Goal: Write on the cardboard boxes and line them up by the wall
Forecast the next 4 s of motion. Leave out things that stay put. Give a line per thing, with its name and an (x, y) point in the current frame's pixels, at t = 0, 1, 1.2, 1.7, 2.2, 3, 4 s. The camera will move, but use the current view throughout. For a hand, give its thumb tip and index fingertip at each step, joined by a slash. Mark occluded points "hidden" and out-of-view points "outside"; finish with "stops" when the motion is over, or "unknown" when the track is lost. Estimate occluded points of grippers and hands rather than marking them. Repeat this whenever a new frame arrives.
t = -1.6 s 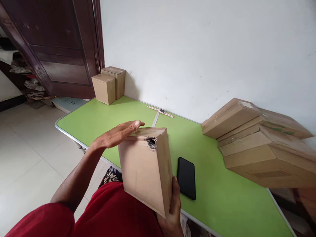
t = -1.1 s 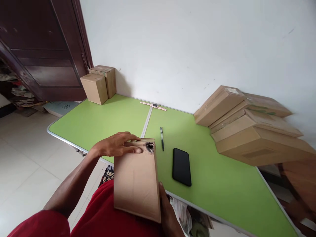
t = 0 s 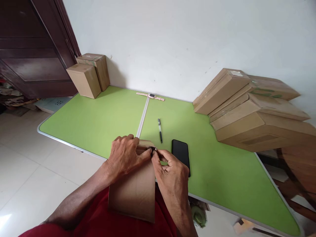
tall cardboard box with a corner hole: (133, 184) (131, 179) (131, 178) (130, 180) (130, 180) (130, 178) (131, 178)
pen: (160, 130) (160, 130) (160, 126) (187, 154) (172, 157) (151, 123) (155, 124)
left hand: (148, 149)/(138, 150) (144, 151)/(145, 145) (143, 151)/(145, 144) (139, 159)/(138, 145) (138, 158)/(138, 145) (138, 156)/(138, 143) (111, 161)/(121, 158)
right hand: (155, 152)/(151, 155) (161, 137)/(164, 139) (162, 136)/(165, 140) (160, 143)/(157, 144) (150, 148)/(146, 148) (147, 131)/(150, 131) (157, 162)/(145, 153)

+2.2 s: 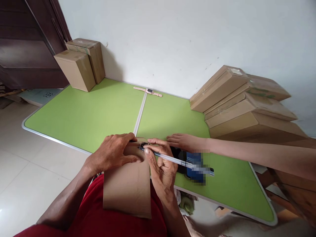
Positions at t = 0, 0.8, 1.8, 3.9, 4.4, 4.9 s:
tall cardboard box with a corner hole: (127, 181) (127, 179) (128, 178) (132, 171) (129, 170) (125, 169)
pen: (175, 161) (148, 120) stops
smartphone in a clear case: (196, 166) (196, 166) (196, 166) (219, 177) (152, 171) (168, 159)
left hand: (136, 158)/(136, 144) (135, 155)/(136, 142) (107, 162)/(117, 156) (122, 155)/(120, 154) unknown
right hand: (149, 149)/(145, 148) (144, 128)/(147, 128) (155, 162)/(142, 152) (220, 182)/(201, 166) (170, 164)/(142, 161) (194, 157)/(158, 150)

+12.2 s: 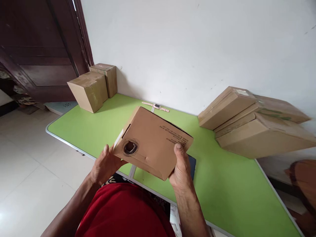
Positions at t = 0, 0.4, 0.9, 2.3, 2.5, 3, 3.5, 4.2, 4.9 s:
pen: (156, 137) (156, 137) (156, 137) (189, 152) (172, 181) (165, 183) (167, 143) (162, 142) (162, 142)
smartphone in a clear case: (192, 168) (192, 168) (192, 168) (192, 168) (192, 168) (192, 168) (192, 168) (192, 168) (189, 174)
flat printed cardboard box with a round hole: (152, 144) (138, 142) (139, 183) (141, 191) (142, 192) (142, 193) (140, 191) (137, 191) (135, 191)
left hand: (107, 143)/(128, 137) (116, 144)/(119, 140) (131, 166)/(128, 149) (134, 180)/(127, 147) (135, 183)/(129, 148) (135, 184)/(130, 148) (133, 180)/(127, 148) (130, 173)/(123, 148) (130, 171)/(123, 148)
right hand: (178, 143)/(167, 136) (169, 155)/(159, 146) (145, 158)/(162, 151) (168, 145)/(165, 147) (150, 170)/(148, 168) (144, 176)/(142, 176) (155, 142)/(153, 146) (168, 155)/(180, 157) (184, 176)/(185, 175)

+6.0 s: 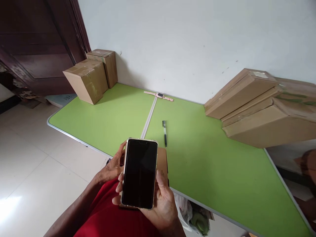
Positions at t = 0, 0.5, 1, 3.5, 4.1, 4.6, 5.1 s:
smartphone in a clear case: (140, 173) (145, 173) (196, 156) hidden (191, 159) stops
flat printed cardboard box with a round hole: hidden hidden (144, 179) (67, 103) (77, 94) stops
right hand: (156, 168)/(134, 171) (162, 166)/(138, 169) (202, 147)/(189, 152) (78, 121)/(83, 110) (117, 120)/(117, 120) (265, 143)/(255, 143) outside/(293, 136)

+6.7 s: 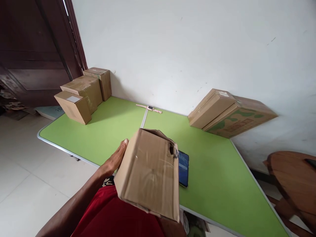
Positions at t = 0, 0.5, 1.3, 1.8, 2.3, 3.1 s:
small taped cardboard box with a torn corner: hidden (131, 164) (131, 162) (130, 176) (133, 197) (132, 212)

